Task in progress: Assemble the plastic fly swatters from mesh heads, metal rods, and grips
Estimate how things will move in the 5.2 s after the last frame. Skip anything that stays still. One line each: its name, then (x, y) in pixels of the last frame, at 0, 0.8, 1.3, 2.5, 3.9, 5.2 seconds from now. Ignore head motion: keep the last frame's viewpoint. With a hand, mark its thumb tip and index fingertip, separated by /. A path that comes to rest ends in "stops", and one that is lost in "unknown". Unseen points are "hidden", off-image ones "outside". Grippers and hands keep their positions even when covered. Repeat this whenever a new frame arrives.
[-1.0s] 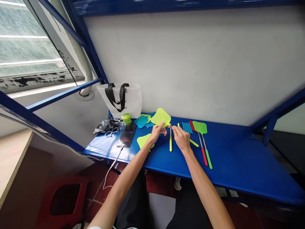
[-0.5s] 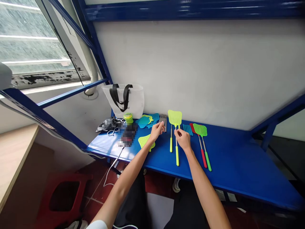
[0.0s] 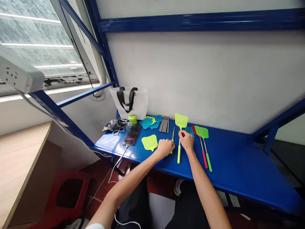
yellow-green fly swatter: (180, 137) (174, 144) stops
yellow-green mesh swatter head: (150, 142) (151, 141) (151, 144) (152, 122) (166, 123) (166, 122)
metal rod with yellow-green grip: (173, 140) (163, 148) (163, 148) (172, 141) (187, 140) (188, 140)
left hand: (174, 143)/(170, 145) (153, 145)/(150, 145) (153, 147)/(148, 137) (150, 123)/(148, 125) (163, 122)/(162, 118) (163, 122)/(161, 118)
right hand: (180, 131)/(180, 136) (174, 135)/(174, 140) (166, 138)/(167, 142) (170, 134)/(169, 132) (176, 130)/(173, 128) (176, 131)/(173, 129)

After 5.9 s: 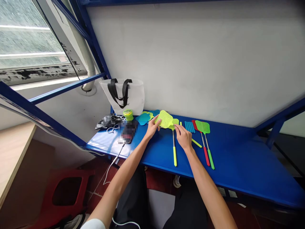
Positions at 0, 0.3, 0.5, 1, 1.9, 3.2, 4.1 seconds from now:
yellow-green mesh swatter head: (165, 119) (166, 119) (166, 119) (165, 119) (164, 118) (164, 120) (176, 121)
metal rod with yellow-green grip: (189, 137) (189, 137) (189, 137) (189, 137) (189, 137) (180, 145) (179, 146)
left hand: (162, 119)/(160, 113) (163, 120)/(161, 115) (163, 120)/(161, 115) (163, 119)/(160, 112) (163, 120)/(159, 112) (164, 121)/(160, 114) (166, 126)/(166, 125)
right hand: (176, 127)/(173, 125) (176, 127)/(173, 124) (176, 127)/(173, 123) (175, 128)/(172, 125) (175, 127)/(174, 127) (170, 132)/(169, 136) (177, 130)/(178, 134)

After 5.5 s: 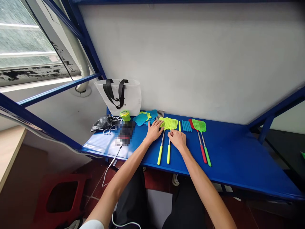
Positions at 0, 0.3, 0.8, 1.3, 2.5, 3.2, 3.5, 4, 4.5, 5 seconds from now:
yellow-green mesh swatter head: (172, 124) (170, 124) (171, 124) (171, 124) (171, 124) (171, 124) (171, 124) (170, 118) (163, 115) (164, 109)
metal rod with yellow-green grip: (169, 148) (169, 148) (169, 148) (169, 148) (169, 148) (169, 148) (169, 148) (171, 147) (169, 146) (170, 138)
left hand: (163, 127)/(165, 121) (161, 125)/(162, 122) (161, 126)/(162, 122) (162, 125)/(160, 121) (161, 125)/(161, 120) (161, 125)/(161, 121) (161, 125)/(161, 121) (159, 121)/(160, 122) (166, 124)/(167, 128) (168, 120)/(169, 124)
right hand: (170, 132)/(171, 137) (169, 130)/(171, 136) (171, 129)/(172, 135) (169, 131)/(170, 137) (174, 130)/(172, 130) (172, 130)/(170, 130) (170, 130)/(169, 130) (170, 131)/(168, 128) (166, 129)/(170, 128) (165, 130)/(168, 134)

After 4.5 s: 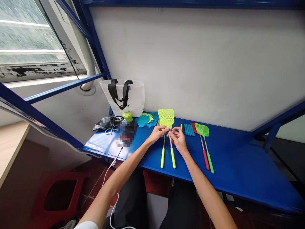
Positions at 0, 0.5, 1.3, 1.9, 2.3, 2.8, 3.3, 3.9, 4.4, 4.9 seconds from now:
yellow-green mesh swatter head: (166, 117) (168, 111) (153, 94) (169, 114) (171, 119) (158, 115) (142, 104) (144, 113) (148, 117) (149, 130)
metal rod with yellow-green grip: (172, 149) (172, 141) (166, 167) (178, 169) (176, 165) (169, 175) (167, 198) (167, 201) (170, 198) (172, 173)
left hand: (170, 127)/(169, 131) (172, 123)/(172, 127) (160, 100)/(158, 106) (177, 128)/(176, 137) (176, 136)/(177, 145) (165, 125)/(166, 133) (152, 109)/(153, 118) (151, 118)/(155, 128) (157, 133)/(160, 144) (163, 146)/(169, 157)
right hand: (169, 132)/(173, 130) (168, 132)/(170, 137) (165, 175)/(171, 187) (175, 155)/(175, 166) (174, 148)/(173, 158) (167, 166)/(167, 177) (171, 212)/(172, 227) (171, 216)/outside (173, 204)/(173, 218) (164, 158)/(168, 167)

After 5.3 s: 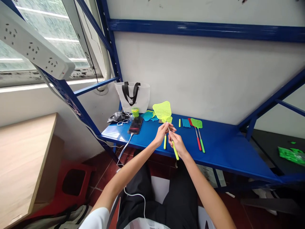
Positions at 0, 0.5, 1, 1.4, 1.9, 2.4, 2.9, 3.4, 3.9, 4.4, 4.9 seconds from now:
yellow-green fly swatter: (166, 134) (166, 134) (166, 131) (162, 128) (162, 126) (169, 130) (169, 129) (164, 130) (167, 130) (175, 128) (170, 125)
yellow-green mesh swatter head: (163, 110) (163, 114) (174, 114) (175, 115) (168, 122) stops
metal rod with yellow-green grip: (173, 143) (172, 144) (178, 138) (177, 139) (167, 140) stops
left hand: (169, 122)/(172, 129) (168, 124)/(173, 130) (170, 130)/(165, 132) (162, 126)/(161, 130) (164, 125)/(160, 131) (170, 128)/(171, 134) (171, 126)/(173, 128) (158, 117)/(159, 123) (141, 111)/(144, 116) (163, 118)/(167, 122) (170, 121)/(172, 124)
right hand: (169, 131)/(170, 140) (167, 131)/(168, 139) (176, 127)/(175, 135) (175, 127)/(176, 136) (167, 130)/(168, 138) (169, 125)/(166, 127) (169, 130)/(169, 137) (165, 133)/(167, 140) (198, 146)/(198, 151) (188, 135)/(185, 137) (171, 125)/(170, 126)

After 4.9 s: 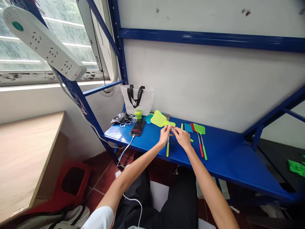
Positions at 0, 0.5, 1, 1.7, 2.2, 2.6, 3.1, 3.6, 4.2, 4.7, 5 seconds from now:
yellow-green fly swatter: (172, 128) (168, 122) (171, 124) (173, 123) (170, 124) (170, 120) (172, 120) (167, 122) (172, 128) (172, 139) (172, 138)
left hand: (172, 125)/(174, 128) (168, 119)/(170, 122) (171, 120)/(173, 123) (143, 110)/(145, 115) (168, 120)/(171, 123) (171, 117)/(173, 119) (168, 117)/(169, 121) (168, 118)/(170, 122) (172, 121)/(172, 127) (166, 118)/(166, 126) (166, 120)/(164, 129)
right hand: (173, 129)/(172, 130) (172, 124)/(170, 123) (173, 123)/(172, 125) (200, 129)/(201, 130) (174, 123)/(173, 125) (173, 121)/(171, 123) (172, 120)/(170, 124) (168, 124)/(166, 127) (170, 124)/(171, 131) (171, 130)/(174, 138) (178, 126)/(176, 128)

